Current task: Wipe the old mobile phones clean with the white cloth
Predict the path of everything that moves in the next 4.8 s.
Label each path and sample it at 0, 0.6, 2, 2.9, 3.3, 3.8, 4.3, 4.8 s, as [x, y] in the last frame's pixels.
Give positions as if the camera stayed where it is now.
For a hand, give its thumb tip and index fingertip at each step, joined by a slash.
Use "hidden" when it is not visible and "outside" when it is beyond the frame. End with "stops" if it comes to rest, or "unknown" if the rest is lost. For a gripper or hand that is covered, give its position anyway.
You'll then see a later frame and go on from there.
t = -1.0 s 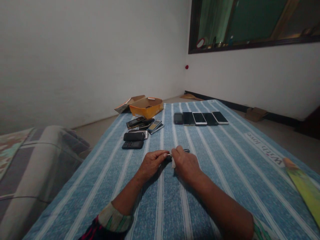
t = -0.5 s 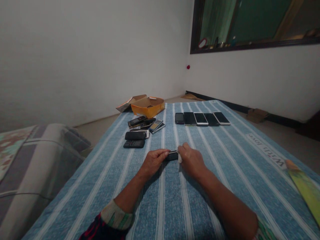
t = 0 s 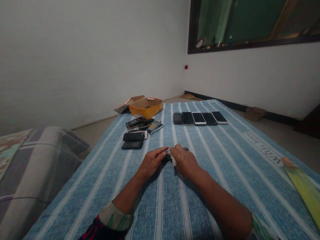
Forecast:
black smartphone: [177, 153] [174, 154] [175, 153] [172, 155] [176, 152] [172, 156] [176, 157] [178, 160]
white cloth: [173, 159] [185, 152] [191, 147] [179, 153] [171, 157] [176, 157] [183, 155] [188, 156]
left hand: [168, 153]/[170, 149] [167, 153]/[170, 153] [167, 152]/[170, 153] [167, 153]/[169, 151] [168, 152]/[169, 145] [170, 155]/[173, 150] [171, 159]/[176, 156] [175, 163]/[179, 162]
right hand: [176, 157]/[171, 154] [187, 151]/[183, 154] [186, 148]/[184, 147] [176, 153]/[174, 154] [171, 158]/[166, 156] [176, 157]/[173, 157] [184, 157]/[180, 160] [189, 158]/[182, 160]

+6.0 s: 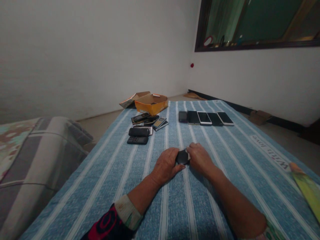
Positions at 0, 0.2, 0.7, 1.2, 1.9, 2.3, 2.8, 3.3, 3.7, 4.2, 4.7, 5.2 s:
black smartphone: [184, 157] [189, 154] [184, 157] [185, 156] [186, 156] [188, 155] stops
white cloth: [188, 155] [178, 169] [187, 157] [190, 154] [193, 157] [184, 156] [182, 152] [183, 156] [180, 153] [181, 153] stops
right hand: [191, 156]/[187, 155] [179, 164]/[174, 160] [189, 160]/[183, 155] [193, 161]/[187, 155] [196, 162]/[189, 155] [189, 164]/[180, 158] [182, 164]/[175, 161] [186, 160]/[179, 156] [180, 161]/[175, 159] [178, 159]/[171, 155] [182, 158]/[177, 155] [181, 166]/[175, 161]

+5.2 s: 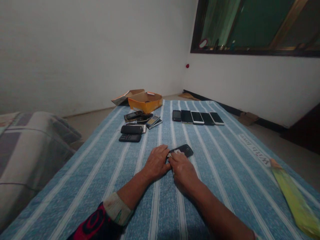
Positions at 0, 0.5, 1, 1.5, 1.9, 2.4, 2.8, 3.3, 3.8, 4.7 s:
white cloth: [175, 153] [185, 152] [183, 156] [188, 154] [181, 158] [186, 156] [176, 161] [190, 153] [178, 158] [192, 152]
right hand: [173, 163]/[168, 159] [186, 160]/[183, 153] [187, 163]/[179, 161] [192, 157]/[184, 159] [181, 161]/[177, 165] [186, 157]/[181, 160] [176, 163]/[173, 167] [192, 155]/[186, 158] [176, 162]/[174, 164] [195, 153]/[189, 154]

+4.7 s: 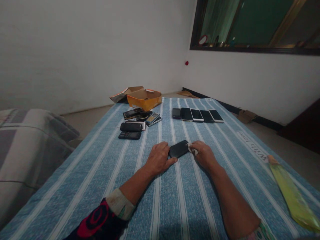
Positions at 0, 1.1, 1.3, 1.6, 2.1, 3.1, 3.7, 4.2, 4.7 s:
white cloth: [192, 149] [189, 149] [191, 149] [188, 149] [191, 146] [190, 150] [191, 149] [188, 151] [196, 141]
right hand: [194, 150]/[188, 151] [191, 150]/[185, 150] [192, 148]/[187, 148] [190, 150]/[184, 149] [187, 147]/[188, 144] [189, 145]/[189, 141] [189, 146]/[190, 140] [187, 149]/[188, 140] [196, 142]/[197, 138]

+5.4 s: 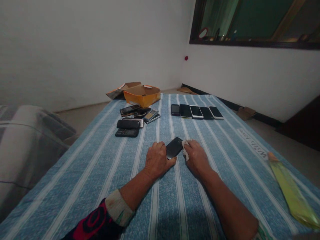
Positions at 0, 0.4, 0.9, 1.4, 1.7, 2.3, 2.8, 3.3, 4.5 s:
white cloth: [186, 149] [185, 151] [187, 149] [190, 146] [192, 146] [188, 145] [185, 152] stops
left hand: [174, 156]/[168, 151] [174, 157]/[168, 151] [174, 157]/[168, 152] [178, 162]/[167, 155] [176, 162]/[176, 140] [177, 168]/[180, 142] [180, 168]/[178, 145] [179, 168]/[178, 143] [178, 171]/[180, 141]
right hand: [187, 152]/[182, 147] [186, 153]/[182, 148] [189, 152]/[184, 144] [188, 147]/[185, 142] [193, 144]/[190, 139] [186, 144]/[183, 146] [183, 147]/[179, 143] [184, 146]/[183, 145] [183, 143]/[182, 144]

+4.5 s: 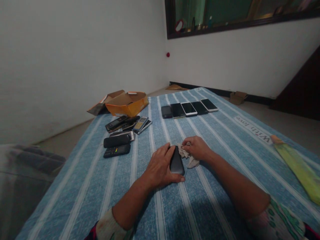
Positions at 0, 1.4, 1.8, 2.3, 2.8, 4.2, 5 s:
white cloth: [189, 157] [193, 160] [193, 155] [192, 158] [194, 159] [192, 156] [195, 160]
left hand: [183, 181]/[178, 146] [186, 179]/[181, 143] [184, 172]/[177, 140] [185, 175]/[180, 142] stops

